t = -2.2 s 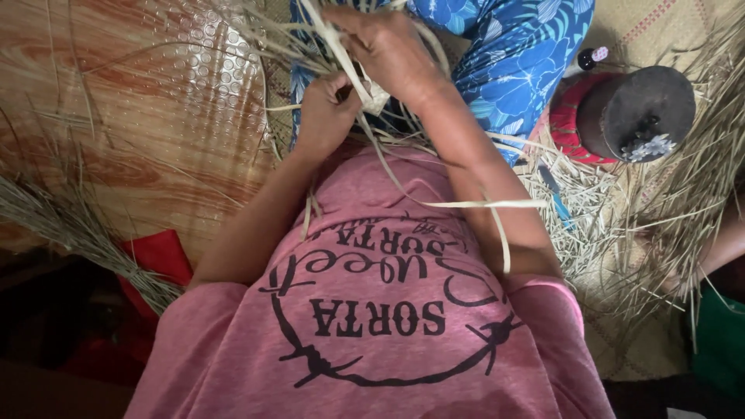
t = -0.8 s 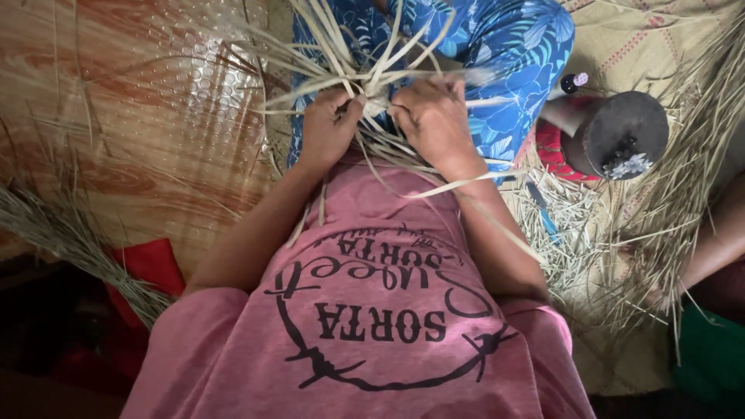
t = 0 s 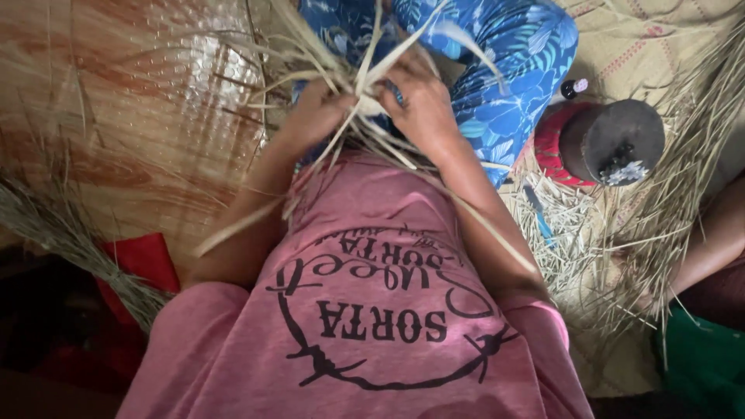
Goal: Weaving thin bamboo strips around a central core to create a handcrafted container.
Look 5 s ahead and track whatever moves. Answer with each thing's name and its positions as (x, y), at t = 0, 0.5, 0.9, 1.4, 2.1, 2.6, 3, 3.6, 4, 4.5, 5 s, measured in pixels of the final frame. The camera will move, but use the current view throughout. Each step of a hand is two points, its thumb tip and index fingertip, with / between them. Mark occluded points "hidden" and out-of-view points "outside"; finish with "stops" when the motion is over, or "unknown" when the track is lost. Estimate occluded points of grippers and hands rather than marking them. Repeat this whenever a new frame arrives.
left hand: (352, 102)/(357, 93) (309, 126)/(328, 118) (335, 118)/(321, 112) (342, 115)/(349, 116) (346, 93)/(354, 93) (200, 122)/(206, 111) (353, 96)/(345, 97) (364, 103)/(369, 105) (353, 105)/(363, 102) (361, 107)/(368, 96) (366, 101)/(371, 104)
right hand: (383, 97)/(376, 87) (384, 92)/(376, 76) (386, 90)/(371, 74) (387, 91)/(365, 61) (362, 103)/(363, 45) (375, 50)/(375, 46) (369, 62)/(368, 51) (384, 102)/(373, 92) (372, 97)/(370, 88) (375, 96)/(370, 84) (380, 87)/(366, 72)

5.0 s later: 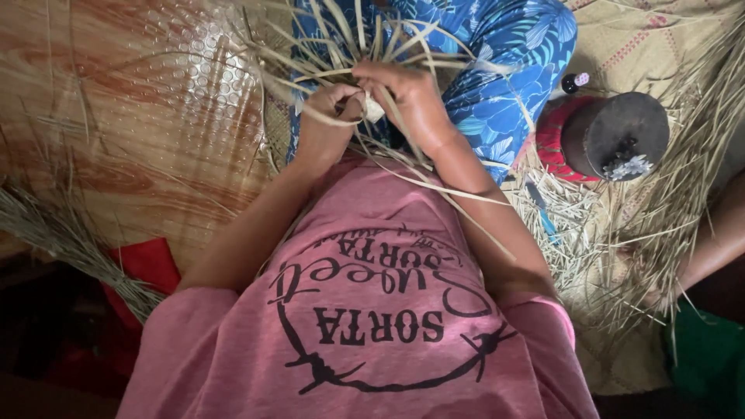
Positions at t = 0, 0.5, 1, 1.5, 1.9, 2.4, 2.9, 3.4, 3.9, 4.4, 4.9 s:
partly woven bamboo container with loose strips: (370, 104) (370, 104) (373, 104) (371, 100) (378, 102) (359, 97) (361, 96) (361, 97) (357, 96) stops
left hand: (359, 103)/(365, 105) (367, 109)/(362, 112) (363, 101)/(367, 94) (358, 96)/(363, 90) (364, 101)/(369, 102) (360, 108)/(366, 104) (355, 106)/(361, 109) (188, 119)/(144, 105) (346, 96)/(344, 88) (348, 99)/(346, 102) (347, 104)/(353, 110)
right hand: (372, 88)/(357, 73) (364, 64)/(357, 60) (374, 83)/(369, 69) (376, 126)/(367, 119) (388, 94)/(384, 80) (356, 113)/(349, 108) (364, 96)/(347, 85) (382, 84)/(377, 77) (371, 94)/(361, 74) (351, 91)/(346, 84) (366, 116)/(356, 113)

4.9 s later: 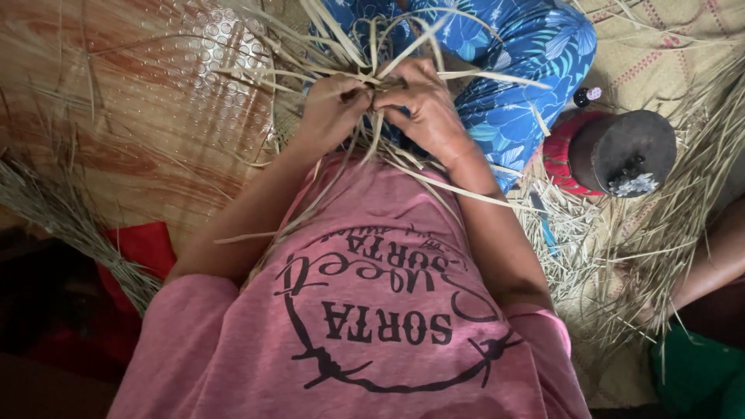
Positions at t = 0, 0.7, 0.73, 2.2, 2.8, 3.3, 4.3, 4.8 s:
left hand: (368, 98)/(373, 105) (374, 92)/(374, 93) (373, 91)/(373, 93) (375, 91)/(377, 85) (376, 98)/(381, 92) (374, 97)/(376, 110) stops
right hand: (385, 112)/(376, 107) (448, 16)/outside (444, 25)/(453, 5) (427, 84)/(426, 78) (397, 90)/(394, 77) (376, 128)/(378, 134) (384, 88)/(380, 78) (400, 128)/(393, 118)

